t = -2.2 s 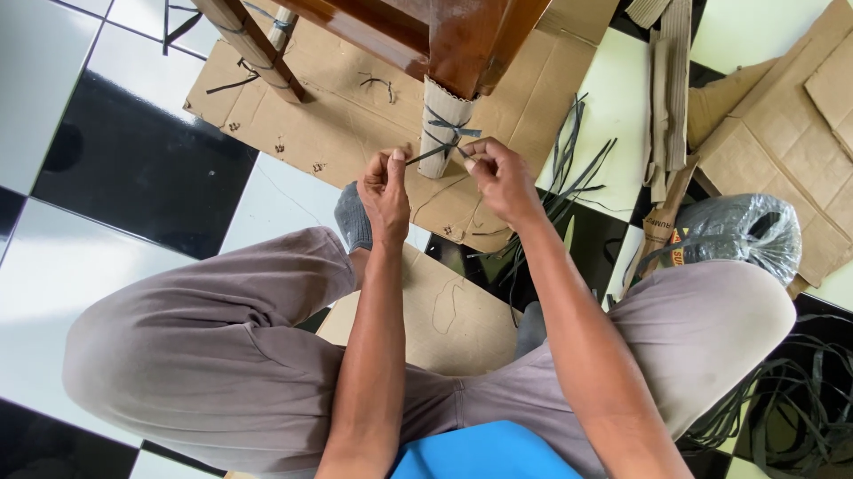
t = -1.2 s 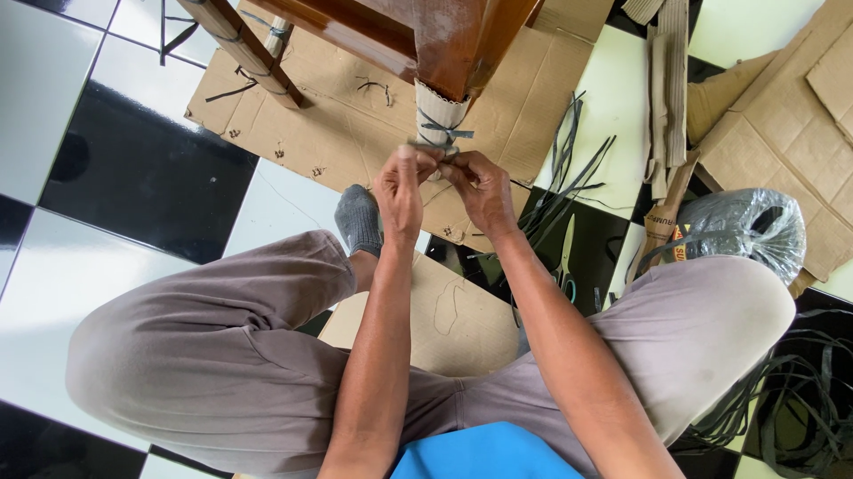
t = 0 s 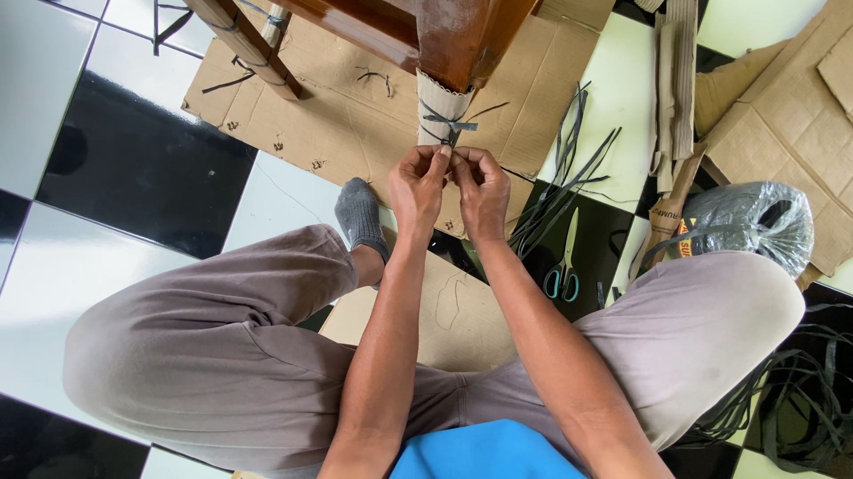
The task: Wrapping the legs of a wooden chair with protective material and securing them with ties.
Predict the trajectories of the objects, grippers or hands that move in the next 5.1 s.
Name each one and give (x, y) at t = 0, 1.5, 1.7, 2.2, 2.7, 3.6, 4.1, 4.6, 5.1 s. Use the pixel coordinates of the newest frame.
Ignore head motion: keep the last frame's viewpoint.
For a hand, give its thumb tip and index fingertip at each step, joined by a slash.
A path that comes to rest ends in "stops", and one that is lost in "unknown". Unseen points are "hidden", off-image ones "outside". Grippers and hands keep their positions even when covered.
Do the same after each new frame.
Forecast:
black plastic tie strip: hidden hidden hidden hidden hidden (560, 199) (485, 199) (466, 215) (485, 238)
long black plastic tie strip: hidden hidden hidden hidden hidden (565, 204) (518, 209) (496, 224) (499, 223)
left hand: (445, 150)/(449, 152) (412, 129)/(419, 137) (412, 126)/(420, 134) (428, 139)/(425, 128) (453, 164)/(423, 130) (452, 203)/(434, 182) (482, 191)/(486, 192) (470, 191)/(477, 196) (436, 188)/(441, 190)
right hand: (452, 155)/(451, 153) (471, 158)/(472, 161) (465, 165)/(466, 171) (450, 177)/(455, 178) (450, 179)/(451, 179) (549, 211)/(550, 203) (487, 204)/(486, 190) (476, 253)/(475, 249) (513, 255)/(516, 254)

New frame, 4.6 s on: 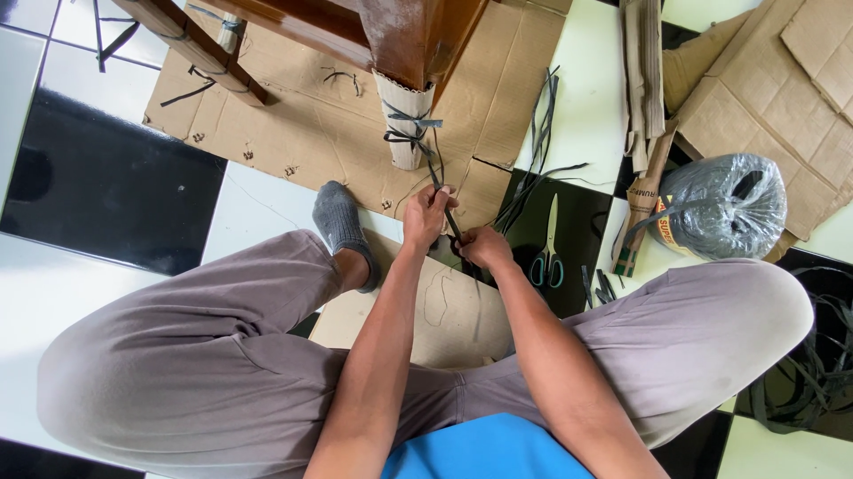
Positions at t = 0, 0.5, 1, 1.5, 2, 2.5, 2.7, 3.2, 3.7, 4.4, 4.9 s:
black plastic tie strip: (446, 213) (468, 234) (547, 187) (535, 132) (436, 132) (412, 155) (410, 155) (412, 156) (408, 163) (416, 168) (420, 177)
left hand: (447, 189)/(455, 194) (413, 189)/(419, 191) (420, 232)/(417, 231) (427, 221)/(411, 202) (382, 150)/(383, 110) (390, 147)/(390, 141) (384, 140)/(384, 136) (389, 176)/(390, 186) (404, 179)/(405, 180) (417, 179)/(420, 186) (421, 177)/(425, 177)
right hand: (461, 250)/(460, 246) (498, 248)/(502, 247) (601, 177)/(593, 165) (540, 142)/(528, 141) (440, 130)/(434, 131) (430, 129)/(431, 141) (436, 139)/(432, 144) (460, 150)/(456, 156) (416, 166)/(419, 165) (431, 176)/(437, 168) (429, 190)/(427, 192)

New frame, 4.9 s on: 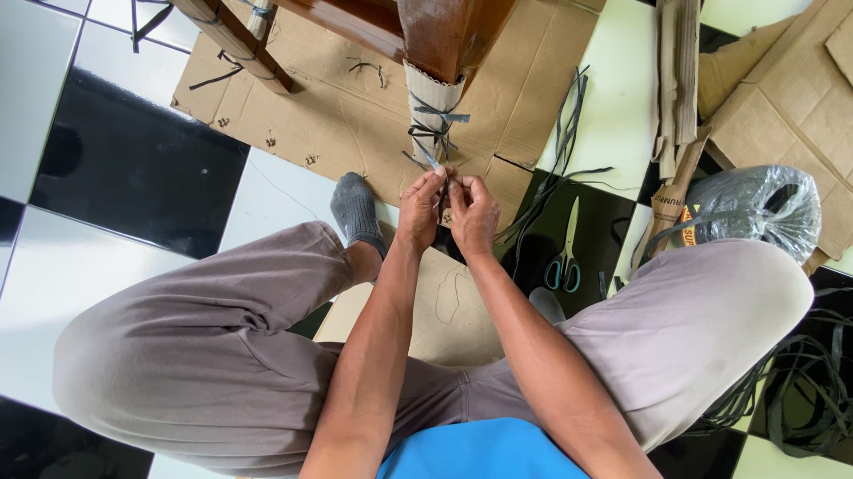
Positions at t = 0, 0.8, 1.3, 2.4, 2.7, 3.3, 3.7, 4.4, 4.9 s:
black plastic tie strip: (443, 169) (440, 165) (440, 166) (433, 165) (430, 157) (432, 160) (427, 150) (438, 150) (435, 149)
left hand: (444, 169)/(448, 169) (449, 187)/(451, 174) (441, 179)/(441, 176) (415, 169)/(420, 175) (404, 149)/(433, 152) (431, 175)/(431, 165) (407, 159)/(405, 160) (431, 175)/(429, 183) (415, 168)/(412, 174)
right hand: (452, 182)/(449, 184) (442, 173)/(445, 168) (448, 164)/(444, 162) (439, 169)/(433, 165) (436, 164)/(441, 173) (439, 166)/(439, 161) (454, 155)/(453, 150) (453, 155)/(453, 153) (453, 157)/(450, 158)

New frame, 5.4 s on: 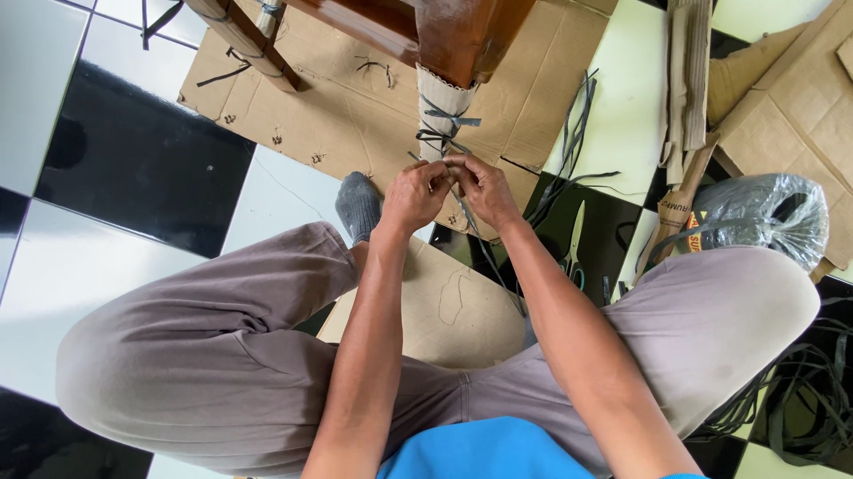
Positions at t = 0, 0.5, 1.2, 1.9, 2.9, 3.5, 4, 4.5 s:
black plastic tie strip: (444, 158) (440, 165) (447, 157) (444, 162) (439, 152) (432, 125) stops
long black plastic tie strip: (476, 230) (476, 230) (476, 230) (476, 230) (476, 230) (467, 200) (472, 197) (456, 181)
left hand: (448, 183)/(444, 187) (410, 142)/(435, 158) (442, 161)/(445, 162) (439, 164)/(436, 163) (421, 143)/(423, 146) (444, 172)/(440, 168) (434, 171)/(432, 169) (455, 199)/(455, 203)
right hand: (453, 166)/(441, 158) (441, 172)/(438, 164) (449, 167)/(449, 161) (444, 176)/(437, 167) (454, 183)/(454, 184) (465, 198)/(458, 190) (476, 219)/(477, 216) (457, 214)/(455, 212)

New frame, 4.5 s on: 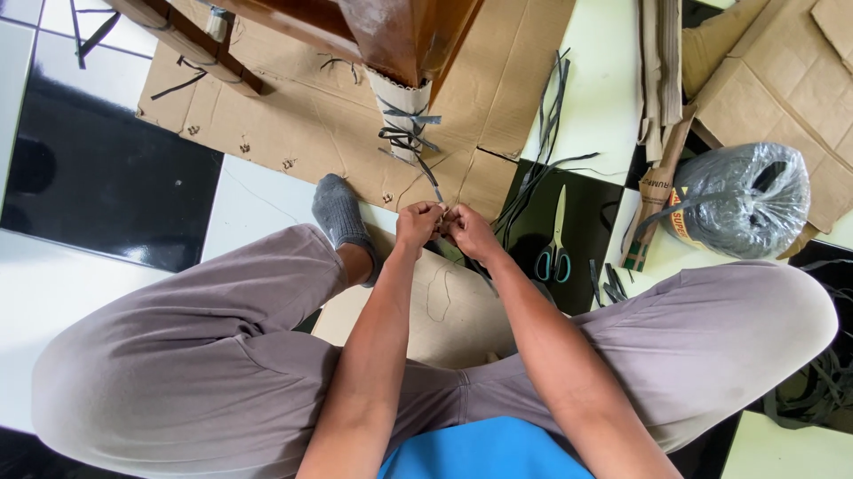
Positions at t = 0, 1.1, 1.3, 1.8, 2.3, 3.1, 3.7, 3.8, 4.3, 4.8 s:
long black plastic tie strip: (439, 200) (464, 129) (464, 135) (444, 159) (433, 165) (424, 168) (414, 173) stops
left hand: (442, 208)/(443, 211) (413, 165)/(407, 159) (399, 177)/(397, 173) (426, 188)/(422, 192) (433, 186)/(431, 186) (435, 201)/(435, 197) (417, 185)/(419, 192) (418, 181)/(418, 191) (400, 170)/(419, 177) (418, 182)/(426, 173)
right hand: (446, 223)/(443, 220) (451, 151)/(442, 145) (454, 157)/(451, 154) (448, 186)/(445, 190) (436, 207)/(433, 209) (427, 186)/(427, 173) (431, 190)/(424, 186) (429, 191)/(425, 188) (428, 184)/(431, 188) (429, 185)/(435, 190)

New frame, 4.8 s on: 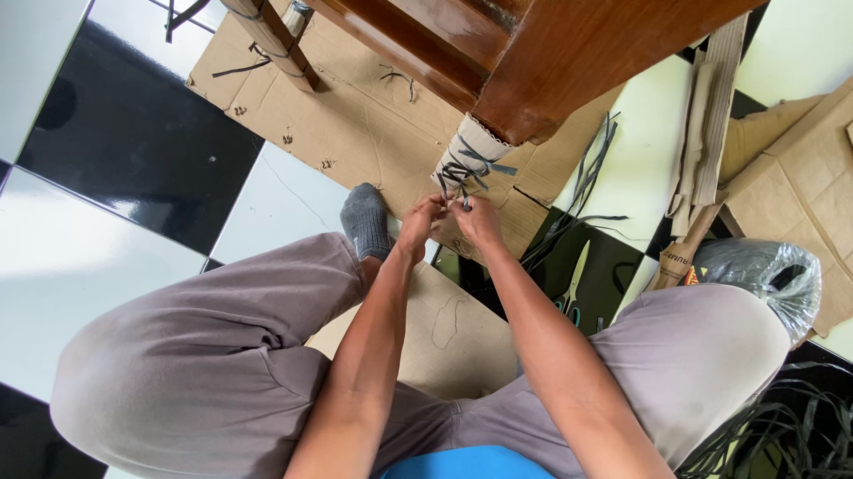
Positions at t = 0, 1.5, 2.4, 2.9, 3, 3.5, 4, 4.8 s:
long black plastic tie strip: (453, 197) (460, 205) (460, 213) (454, 209) (455, 208) (452, 200) stops
left hand: (442, 202)/(451, 195) (457, 213)/(457, 214) (447, 228)/(451, 215) (418, 194)/(435, 198) (435, 194)/(444, 198) (441, 196)/(444, 201) (441, 195)/(443, 203) (437, 190)/(439, 196)
right hand: (451, 205)/(455, 211) (464, 230)/(458, 225) (458, 207)/(448, 201) (454, 206)/(449, 201) (452, 206)/(449, 201) (452, 201)/(457, 198) (446, 204)/(442, 198) (466, 213)/(463, 209)

